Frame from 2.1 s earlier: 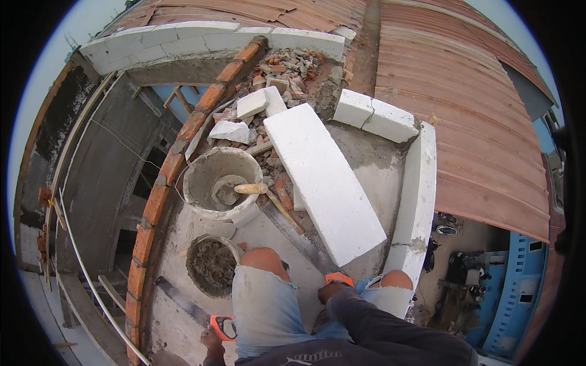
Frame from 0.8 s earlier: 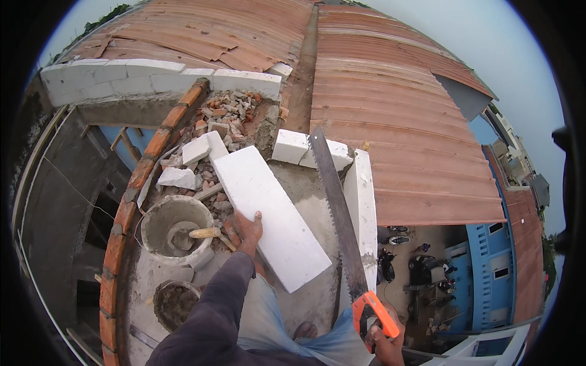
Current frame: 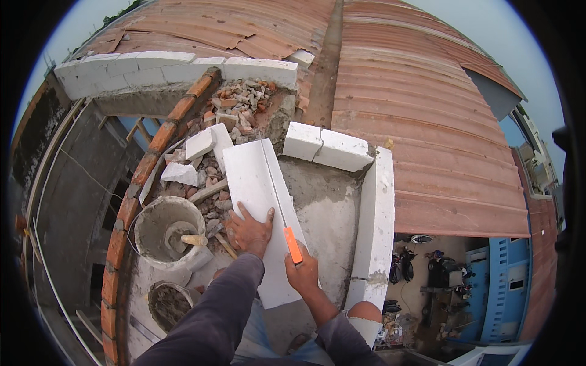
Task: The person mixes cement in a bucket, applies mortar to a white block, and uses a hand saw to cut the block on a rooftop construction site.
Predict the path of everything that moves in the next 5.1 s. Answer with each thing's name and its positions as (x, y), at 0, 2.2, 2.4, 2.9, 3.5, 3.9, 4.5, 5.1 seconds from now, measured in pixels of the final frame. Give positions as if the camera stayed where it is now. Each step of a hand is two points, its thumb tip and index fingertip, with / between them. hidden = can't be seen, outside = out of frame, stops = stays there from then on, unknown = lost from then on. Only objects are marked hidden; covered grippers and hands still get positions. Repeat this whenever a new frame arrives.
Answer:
coarse-toothed hand saw with orange handle: (280, 207) (296, 248) (285, 228) (292, 239) (299, 285) (289, 218) (283, 195) (284, 194)
right hand: (287, 254)/(293, 239) (306, 307)/(310, 287) (299, 296)/(304, 278) (304, 311)/(308, 296) (306, 343)/(308, 330) (297, 277)/(302, 263) (290, 248)/(295, 238) (295, 240)/(298, 229)

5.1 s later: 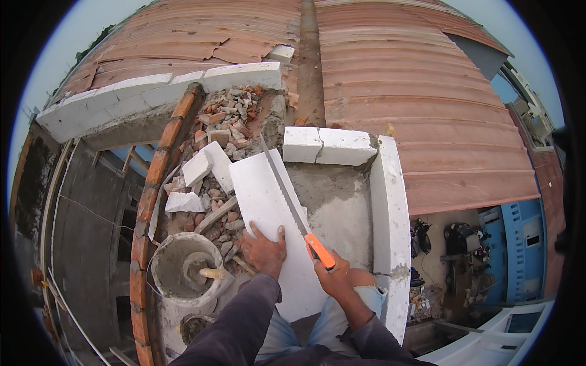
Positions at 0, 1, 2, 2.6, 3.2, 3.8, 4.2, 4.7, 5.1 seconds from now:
coarse-toothed hand saw with orange handle: (294, 210) (286, 203) (281, 174) (291, 210) (302, 226) (279, 176) (293, 208) (285, 192) (303, 230)
right hand: (314, 255)/(315, 243) (303, 256)/(305, 242) (295, 220)/(297, 210) (311, 260)/(310, 245) (320, 273)/(318, 258) (296, 222)/(298, 211) (313, 254)/(311, 242) (304, 236)/(304, 228) (324, 281)/(320, 264)

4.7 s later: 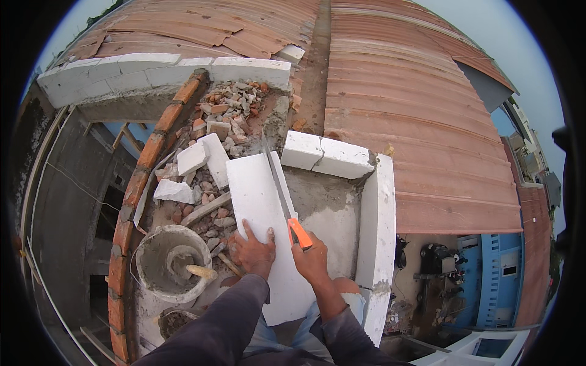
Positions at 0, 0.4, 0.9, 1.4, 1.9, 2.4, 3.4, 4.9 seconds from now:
coarse-toothed hand saw with orange handle: (283, 198) (296, 237) (292, 228) (288, 218) (288, 218) (283, 202) (280, 194) (282, 201)
right hand: (296, 244)/(297, 236) (311, 289)/(310, 273) (305, 273)/(304, 257) (301, 264)/(300, 250) (303, 269)/(302, 257) (298, 248)/(299, 241) (296, 243)/(296, 232) (298, 251)/(299, 243)

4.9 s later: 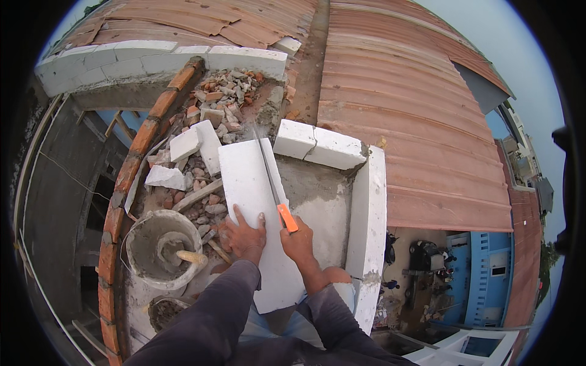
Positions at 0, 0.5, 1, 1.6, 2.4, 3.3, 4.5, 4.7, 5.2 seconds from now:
coarse-toothed hand saw with orange handle: (274, 188) (268, 167) (286, 208) (276, 186) (289, 229) (284, 215) (285, 217) (290, 222) (291, 222)
left hand: (261, 219)/(233, 208) (262, 218)/(233, 208) (262, 220)/(234, 209) (263, 218)/(235, 208) (263, 220)/(236, 209) (262, 217)/(234, 207) (261, 215)/(232, 206) (261, 215)/(233, 206) (261, 215)/(250, 199)
right hand: (289, 238)/(290, 230) (279, 204)/(282, 200) (307, 252)/(321, 242) (293, 222)/(308, 218) (307, 280)/(322, 274) (299, 269)/(313, 265) (305, 278)/(319, 271) (309, 283)/(323, 276) (304, 281)/(317, 277)

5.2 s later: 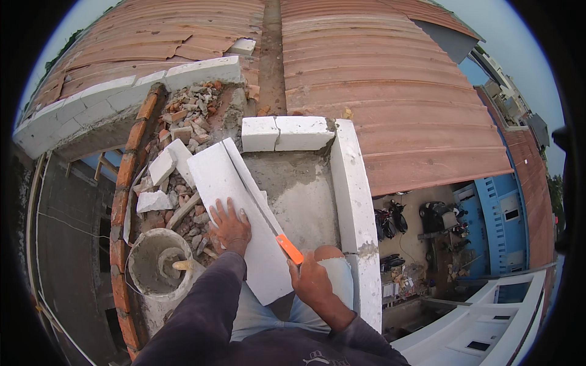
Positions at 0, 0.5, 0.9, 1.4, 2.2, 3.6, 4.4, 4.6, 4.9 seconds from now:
coarse-toothed hand saw with orange handle: (264, 211) (253, 196) (256, 203) (250, 191) (239, 172) (245, 187) (279, 238) (252, 198) (276, 231)
right hand: (290, 266)/(302, 259) (272, 242)/(287, 235) (291, 244)/(306, 236) (272, 231)/(285, 226) (255, 199)/(266, 193) (277, 232)/(289, 224) (307, 281)/(320, 273) (278, 241)/(291, 234) (300, 276)/(312, 268)

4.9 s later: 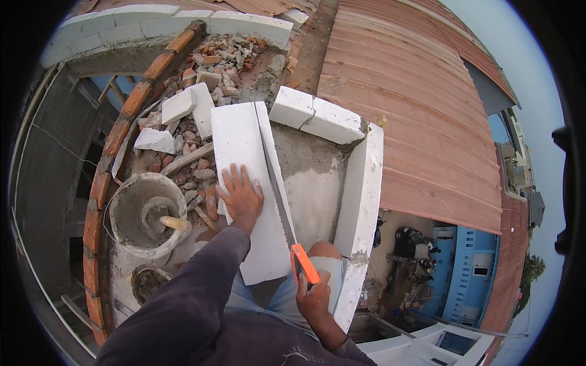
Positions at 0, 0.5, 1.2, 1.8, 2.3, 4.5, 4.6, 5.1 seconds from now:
large white aerated concrete block: (251, 192) (250, 190) (251, 194) (255, 192) (258, 183) (241, 156) (241, 156) (242, 151)
coarse-toothed hand saw with orange handle: (286, 214) (281, 214) (282, 187) (303, 228) (290, 187) (275, 171) stops
right hand: (297, 267)/(311, 263) (288, 270)/(303, 267) (282, 251)/(295, 245) (307, 282)/(321, 278) (308, 240)/(323, 235) (283, 209)/(299, 203) (283, 212)/(298, 206) (294, 216)/(307, 208)

